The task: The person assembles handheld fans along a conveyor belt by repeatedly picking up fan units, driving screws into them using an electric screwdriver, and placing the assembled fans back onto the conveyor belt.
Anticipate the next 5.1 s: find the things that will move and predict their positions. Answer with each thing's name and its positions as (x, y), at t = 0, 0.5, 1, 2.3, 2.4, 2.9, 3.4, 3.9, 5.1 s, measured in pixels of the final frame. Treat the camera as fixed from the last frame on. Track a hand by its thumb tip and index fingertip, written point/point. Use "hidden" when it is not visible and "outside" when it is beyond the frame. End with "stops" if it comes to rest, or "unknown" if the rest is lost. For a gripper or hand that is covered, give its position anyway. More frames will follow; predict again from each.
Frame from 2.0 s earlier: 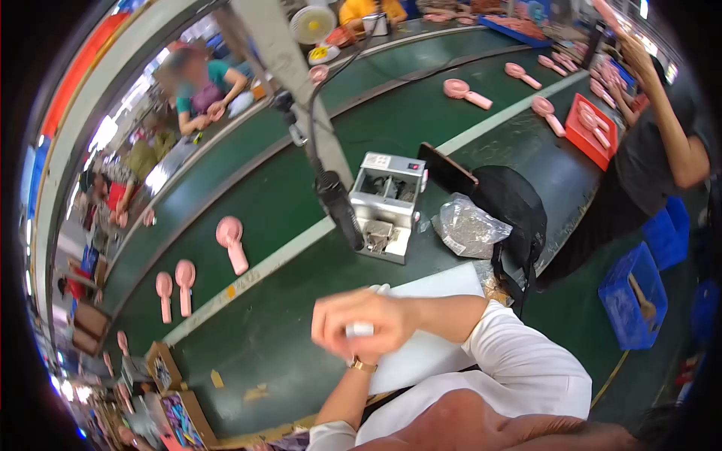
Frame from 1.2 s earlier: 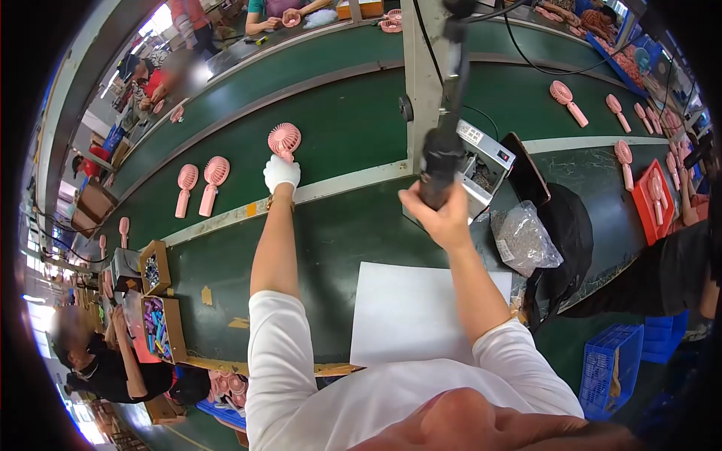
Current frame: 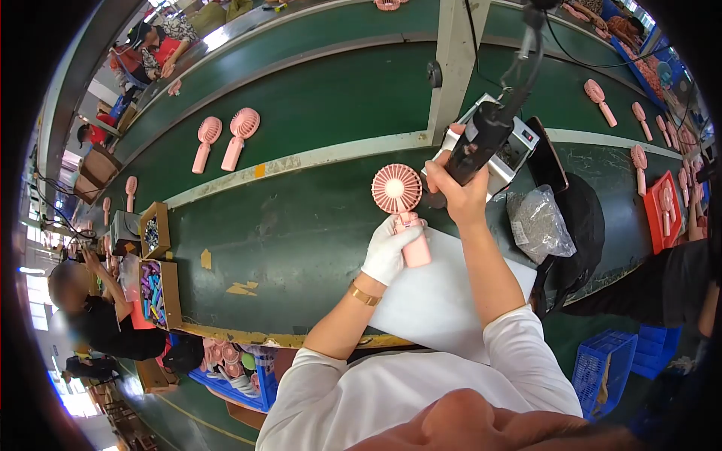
black electric screwdriver: (476, 144) (466, 151) (449, 162) (466, 159) (461, 164) (447, 174) (514, 172) (487, 157) (392, 202)
pink handheld fan: (403, 209) (394, 208) (394, 207) (398, 207) (396, 209) (396, 209) (377, 157) (477, 85) (477, 85)
pink handheld fan: (240, 136) (240, 136) (240, 136) (240, 136) (240, 136) (240, 136) (240, 136) (340, 108) (408, 180)
left hand: (419, 228)/(415, 217) (417, 226)/(414, 217) (415, 228)/(414, 215) (428, 236)/(420, 226) (429, 236)/(421, 227) (427, 232)/(419, 225) (409, 187)/(399, 173) (354, 134)/(342, 126) (402, 213)/(405, 203)
right hand: (429, 166)/(449, 132) (418, 171)/(436, 135) (400, 193)/(411, 160) (410, 181)/(427, 145) (403, 186)/(422, 150) (393, 195)/(406, 168) (449, 163)/(480, 140) (436, 164)/(460, 138) (380, 217)/(386, 176)

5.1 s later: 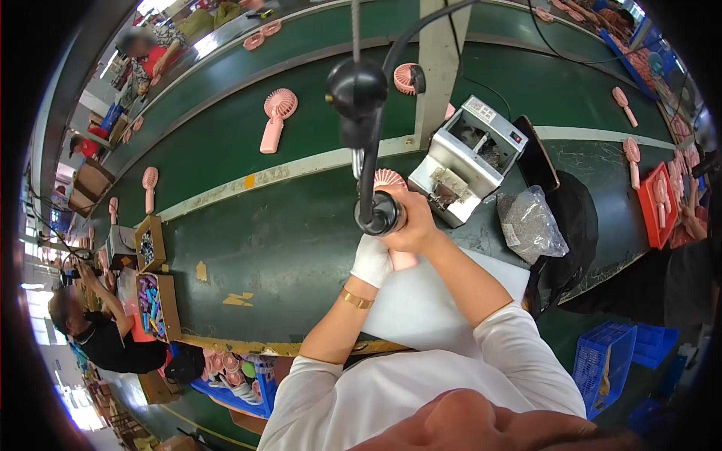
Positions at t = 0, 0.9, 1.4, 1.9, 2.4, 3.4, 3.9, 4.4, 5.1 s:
black electric screwdriver: (379, 213) (452, 162) (438, 176) (494, 171) (465, 156) (459, 147) (393, 201) (467, 171) (447, 164)
pink handheld fan: (393, 192) (379, 216) (376, 217) (356, 153) (463, 94) stops
pink handheld fan: (276, 117) (276, 117) (276, 117) (276, 117) (339, 101) (385, 217) (382, 214) (394, 215) (380, 221)
left hand: (391, 221)/(394, 210) (418, 240)/(410, 230) (418, 234)/(407, 228) (397, 175)/(386, 167) (346, 115)/(337, 113) (404, 230)/(402, 222) (400, 228)/(397, 217) (410, 234)/(404, 221) (417, 242)/(411, 233)
right hand: (367, 228)/(372, 187) (400, 182)/(417, 148) (385, 194)/(401, 170) (438, 167)/(468, 144) (417, 171)/(437, 156) (409, 175)/(421, 145) (373, 221)/(379, 188) (410, 185)/(434, 152) (395, 190)/(409, 158)

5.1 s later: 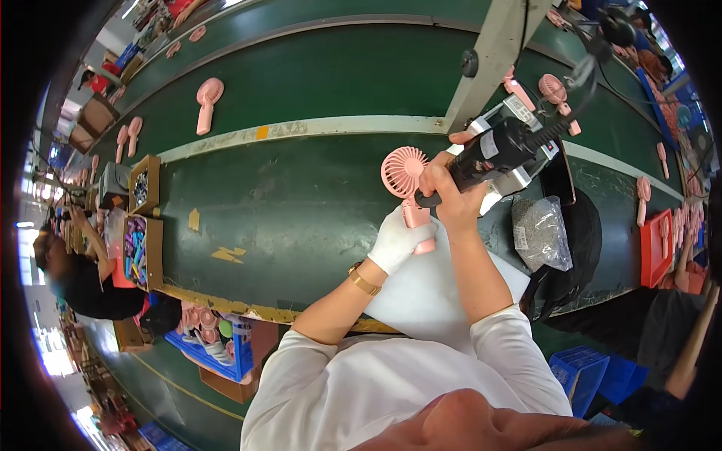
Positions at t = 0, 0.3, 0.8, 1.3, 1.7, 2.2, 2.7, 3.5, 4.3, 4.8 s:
black electric screwdriver: (490, 153) (480, 157) (467, 164) (533, 152) (522, 160) (507, 145) (513, 143) (406, 191) (511, 145) (492, 161)
pink handheld fan: (410, 195) (406, 197) (402, 198) (553, 71) stops
pink handheld fan: (208, 104) (208, 104) (208, 104) (208, 104) (228, 89) (300, 83) (419, 192) (418, 174) (410, 189) (409, 191)
left hand: (432, 226)/(426, 215) (433, 225)/(425, 215) (433, 223)/(422, 210) (396, 118)/(360, 88) (251, 97)/(228, 96) (333, 112)/(323, 99) (424, 209)/(422, 202) (413, 192)/(412, 181) (434, 226)/(426, 207) (435, 225)/(428, 210)
right hand: (431, 166)/(450, 138) (423, 171)/(441, 144) (416, 175)/(434, 150) (471, 152)/(501, 131) (463, 158)/(498, 135) (460, 156)/(493, 118) (471, 155)/(476, 127) (388, 215)/(401, 162) (461, 156)/(478, 131) (448, 175)/(456, 140)

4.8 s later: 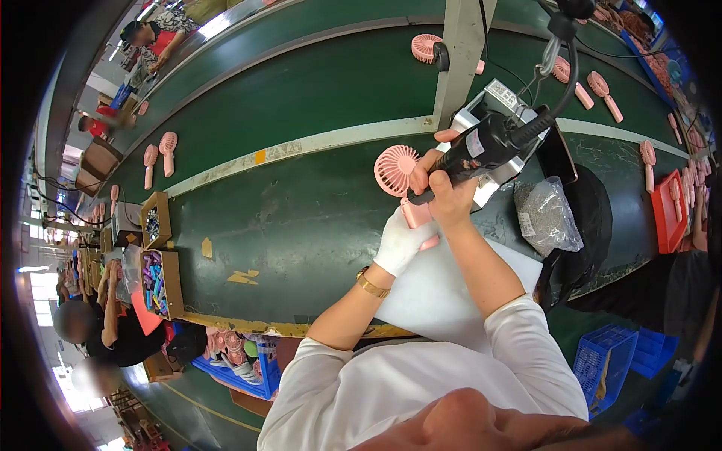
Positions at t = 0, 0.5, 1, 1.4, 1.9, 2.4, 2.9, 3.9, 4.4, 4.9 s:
black electric screwdriver: (474, 151) (456, 158) (467, 129) (449, 127) (455, 128) (458, 120) (450, 123) stops
pink handheld fan: (407, 194) (401, 194) (354, 96) (367, 66) stops
left hand: (435, 224)/(427, 210) (433, 219)/(426, 208) (388, 137)/(357, 117) (399, 177)/(393, 157) (397, 178)/(391, 159) (397, 178)/(393, 159) (405, 175)/(399, 157) (398, 175)/(394, 159) unknown
right hand: (430, 174)/(436, 137) (408, 180)/(416, 156) (429, 151)/(446, 128) (419, 158)/(442, 121) (416, 157)/(437, 131) (430, 155)/(464, 108) (569, 293)/(580, 274) (572, 307)/(596, 299) (570, 313)/(569, 304) (465, 171)/(481, 160)

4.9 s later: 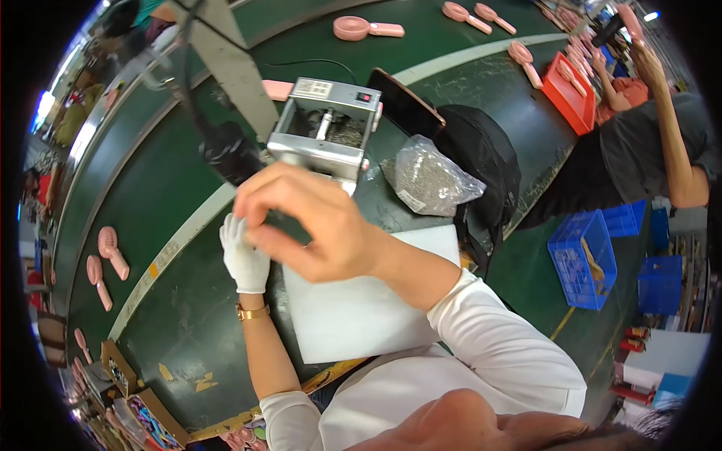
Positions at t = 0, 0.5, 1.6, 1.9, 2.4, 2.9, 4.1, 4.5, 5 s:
black electric screwdriver: (233, 156) (248, 164) (259, 163) (255, 163) (253, 163) (259, 168) (310, 164) (288, 162) (274, 203)
pink handheld fan: (112, 250) (112, 250) (112, 250) (112, 250) (112, 250) (112, 250) (210, 202) (276, 239) (275, 241)
left hand: (262, 230)/(251, 216) (262, 230)/(249, 216) (261, 231)/(252, 221) (312, 262)/(307, 242) (321, 273)/(322, 243) (331, 259)/(329, 240) (225, 221)/(216, 209) (286, 253)/(284, 248) (284, 256)/(281, 243)
right hand: (258, 231)/(258, 215) (242, 214)/(250, 142) (246, 215)/(256, 167) (250, 210)/(256, 172) (246, 213)/(251, 160) (247, 212)/(252, 164) (258, 201)/(268, 168) (249, 211)/(250, 170) (244, 255)/(238, 212)

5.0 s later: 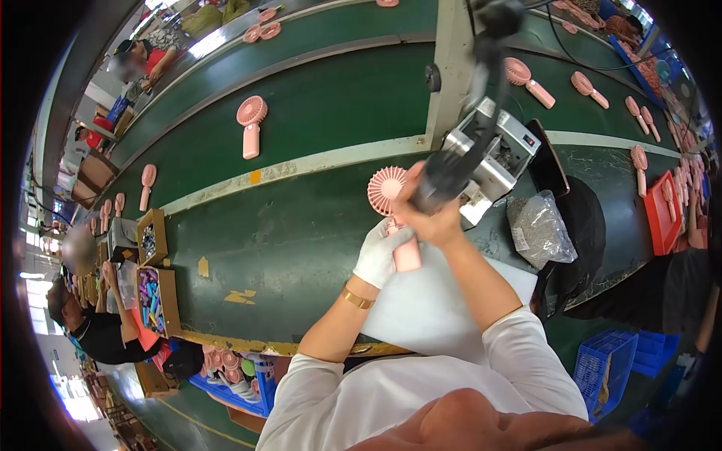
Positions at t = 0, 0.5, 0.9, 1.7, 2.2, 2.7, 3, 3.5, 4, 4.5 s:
black electric screwdriver: (441, 182) (441, 194) (483, 163) (479, 164) (477, 154) (468, 169) (464, 179) (451, 183) (474, 166) (461, 153)
pink handheld fan: (395, 214) (370, 229) (351, 235) (372, 238) (385, 254) (365, 236) (357, 238) (360, 234) (284, 146) (234, 116)
left hand: (407, 229)/(408, 217) (407, 230)/(408, 221) (410, 229)/(409, 224) (412, 235)/(409, 226) (421, 245)/(411, 223) (423, 244)/(416, 234) (422, 242)/(415, 234) (423, 240)/(413, 234) (343, 165)/(316, 152) (356, 184)/(349, 169)
right hand: (391, 208)/(405, 172) (395, 211)/(405, 183) (434, 171)/(457, 142) (428, 174)/(447, 160) (427, 172)/(446, 156) (413, 187)/(429, 154) (405, 195)/(425, 161) (393, 200)/(411, 175) (419, 180)/(441, 152) (417, 171)/(435, 138)

